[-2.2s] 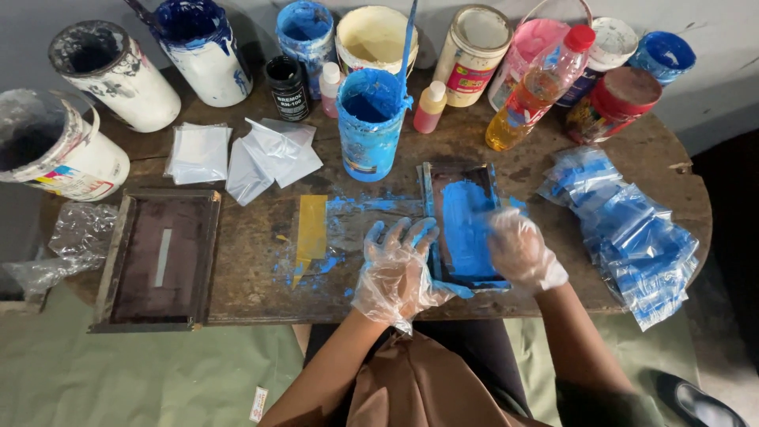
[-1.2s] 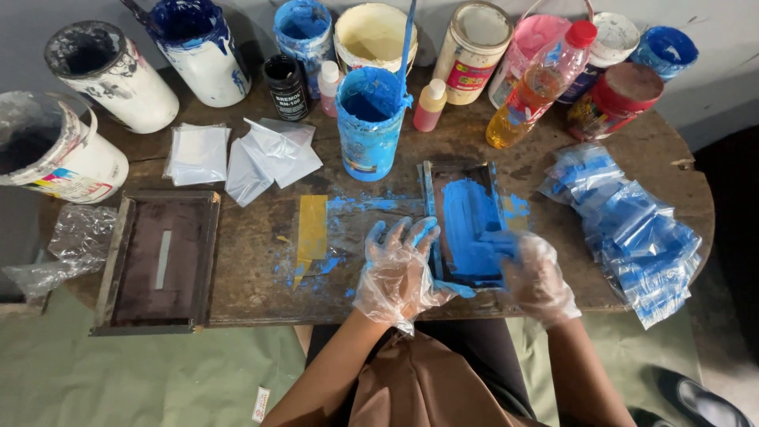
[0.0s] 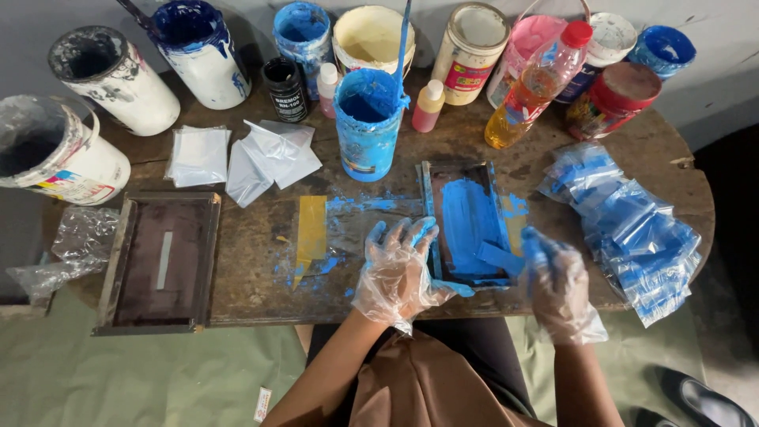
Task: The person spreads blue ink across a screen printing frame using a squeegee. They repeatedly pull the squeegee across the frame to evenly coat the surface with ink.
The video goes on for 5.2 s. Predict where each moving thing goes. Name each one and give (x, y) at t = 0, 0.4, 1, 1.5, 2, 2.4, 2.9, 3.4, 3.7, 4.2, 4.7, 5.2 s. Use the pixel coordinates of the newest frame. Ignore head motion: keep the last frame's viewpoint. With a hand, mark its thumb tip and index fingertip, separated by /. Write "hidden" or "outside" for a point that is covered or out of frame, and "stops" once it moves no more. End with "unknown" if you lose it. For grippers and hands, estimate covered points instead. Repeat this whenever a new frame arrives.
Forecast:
wooden screen frame with blue ink: (466, 223) (465, 223) (468, 221) (466, 222) (463, 224) (464, 223) (465, 222) (466, 219) (467, 218) (474, 211) (507, 210) (581, 223)
left hand: (456, 293)/(435, 228) (454, 291)/(433, 228) (458, 280)/(436, 229) (329, 176)/(317, 157) (321, 187)/(321, 161) (319, 186)/(319, 161) (320, 185)/(321, 162) (318, 184)/(320, 162) (318, 189)/(318, 162) (318, 189)/(317, 162) (318, 187)/(316, 162) (324, 197)/(317, 160)
right hand: (526, 248)/(521, 234) (540, 211)/(543, 226) (490, 205)/(511, 212) (484, 208)/(509, 207) (480, 207)/(505, 213) (481, 204)/(502, 214) (483, 202)/(504, 215) (490, 218)/(500, 216) (491, 209)/(510, 214) (504, 198)/(506, 202) (535, 197)/(549, 191) (611, 203)/(617, 217)

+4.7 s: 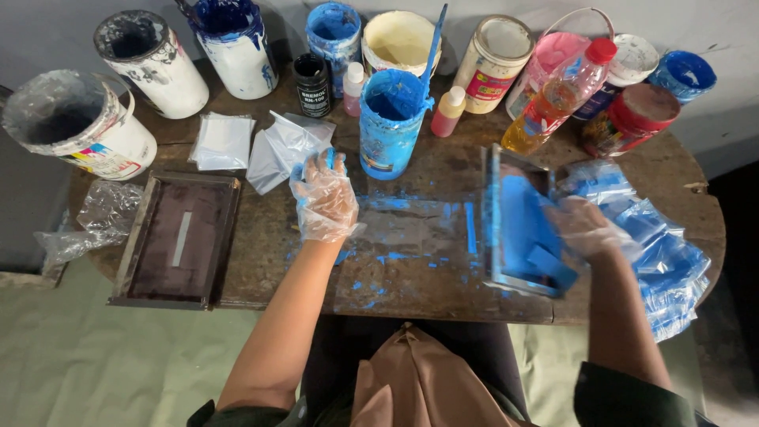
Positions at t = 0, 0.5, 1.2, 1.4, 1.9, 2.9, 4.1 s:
wooden screen frame with blue ink: (522, 221) (595, 240) (504, 231) (469, 232) (449, 231) stops
left hand: (338, 183)/(339, 157) (342, 193)/(339, 156) (340, 183)/(343, 158) (341, 185)/(342, 158) (341, 185)/(343, 159) (344, 183)/(343, 158) (414, 236)/(405, 216)
right hand: (552, 210)/(565, 206) (626, 223)/(631, 237) (525, 214)/(544, 220) (490, 213)/(509, 226) (467, 213)/(488, 226) (460, 211)/(480, 225) (460, 201)/(492, 195)

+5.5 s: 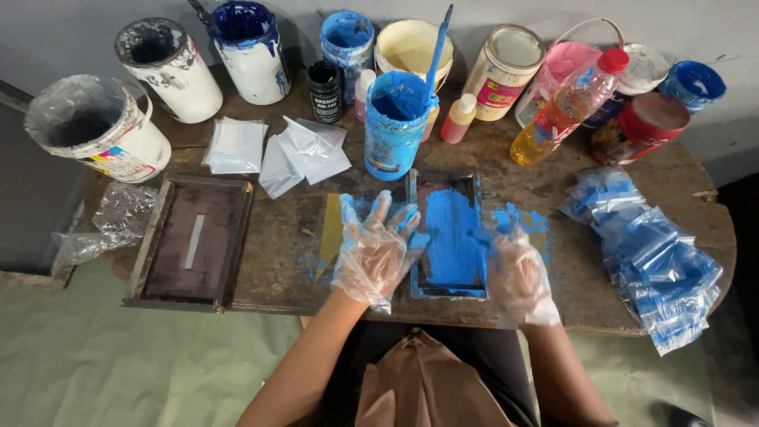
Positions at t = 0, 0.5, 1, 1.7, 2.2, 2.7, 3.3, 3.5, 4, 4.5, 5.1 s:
small blue squeegee: (482, 241) (472, 195) (465, 247) (450, 245) (473, 262) (450, 206) (457, 239) (459, 264) (452, 226) (452, 205) (458, 265)
left hand: (349, 219)/(388, 193) (366, 213)/(373, 186) (345, 201)/(391, 196) (374, 203)/(392, 186) (365, 205)/(393, 191) (344, 206)/(392, 195) (340, 207)/(389, 194) (344, 212)/(391, 198) (342, 217)/(386, 201) (339, 214)/(385, 202) (344, 218)/(385, 199)
right hand: (476, 247)/(485, 229) (478, 213)/(476, 205) (474, 260)/(460, 246) (435, 260)/(442, 242) (471, 282)/(466, 266) (454, 214)/(458, 199) (447, 254)/(452, 246) (454, 281)/(454, 274) (459, 241)/(453, 231) (451, 215)/(452, 213) (460, 289)/(462, 268)

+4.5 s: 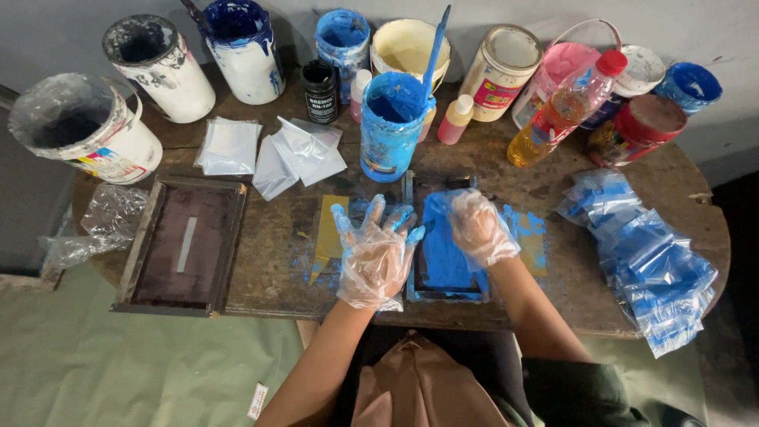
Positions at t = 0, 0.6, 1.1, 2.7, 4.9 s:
small blue squeegee: (447, 203) (453, 263) (446, 215) (449, 212) (444, 228)
left hand: (334, 213)/(381, 200) (340, 216)/(380, 197) (412, 246)/(413, 218) (411, 238)/(418, 218) (378, 226)/(389, 201)
right hand: (446, 213)/(447, 211) (456, 287)/(457, 265) (453, 228)/(456, 210) (454, 222)/(457, 207) (448, 242)/(435, 226)

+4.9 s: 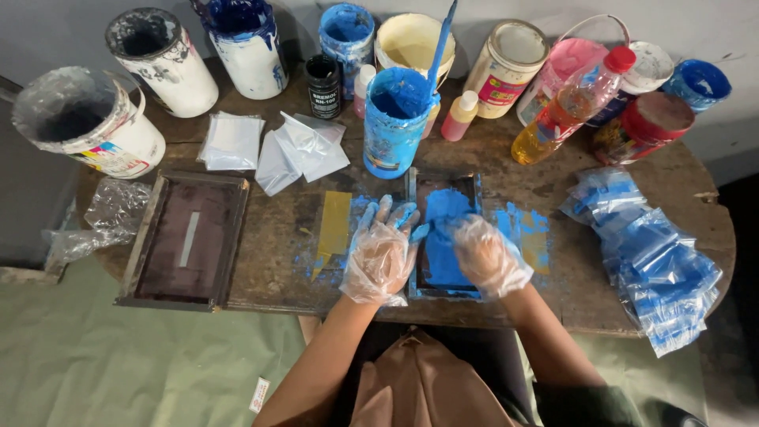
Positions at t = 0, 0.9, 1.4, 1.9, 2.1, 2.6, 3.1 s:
small blue squeegee: (448, 228) (449, 227) (447, 209) (452, 267) (452, 260) (447, 206) (452, 263)
left hand: (382, 225)/(394, 200) (421, 241)/(419, 217) (420, 242)/(415, 220) (422, 238)/(416, 217) (420, 238)/(414, 216) (415, 244)/(415, 218) (421, 241)/(416, 218)
right hand: (453, 242)/(439, 225) (456, 236)/(457, 217) (451, 219)/(451, 206) (460, 290)/(454, 272) (458, 277)/(456, 261) (437, 211)/(441, 204) (459, 281)/(462, 272)

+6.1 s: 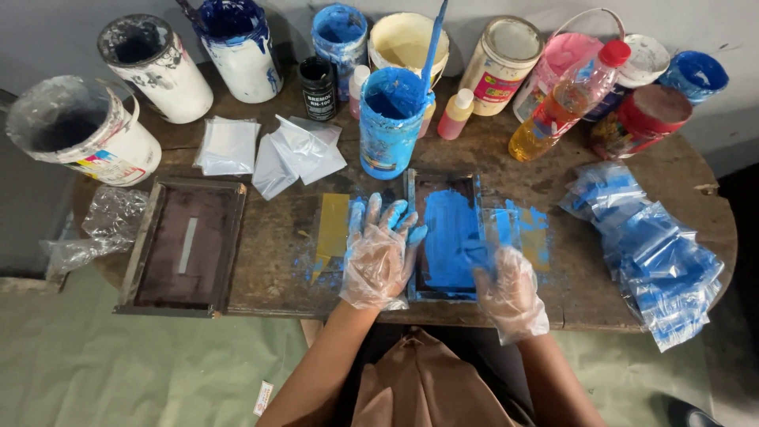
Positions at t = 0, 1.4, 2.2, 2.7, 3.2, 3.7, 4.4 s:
wooden screen frame with blue ink: (447, 235) (445, 229) (442, 227) (444, 226) (467, 219) (557, 231) (444, 238)
left hand: (423, 241)/(418, 221) (350, 186)/(310, 153) (347, 182)/(329, 151) (342, 185)/(327, 153) (336, 188)/(326, 152) (332, 195)/(329, 156) (338, 190)/(332, 152)
right hand: (461, 263)/(465, 245) (471, 208)/(498, 218) (459, 207)/(479, 219) (462, 208)/(481, 219) (503, 214)/(496, 211) (586, 213)/(600, 238) (469, 224)/(481, 227)

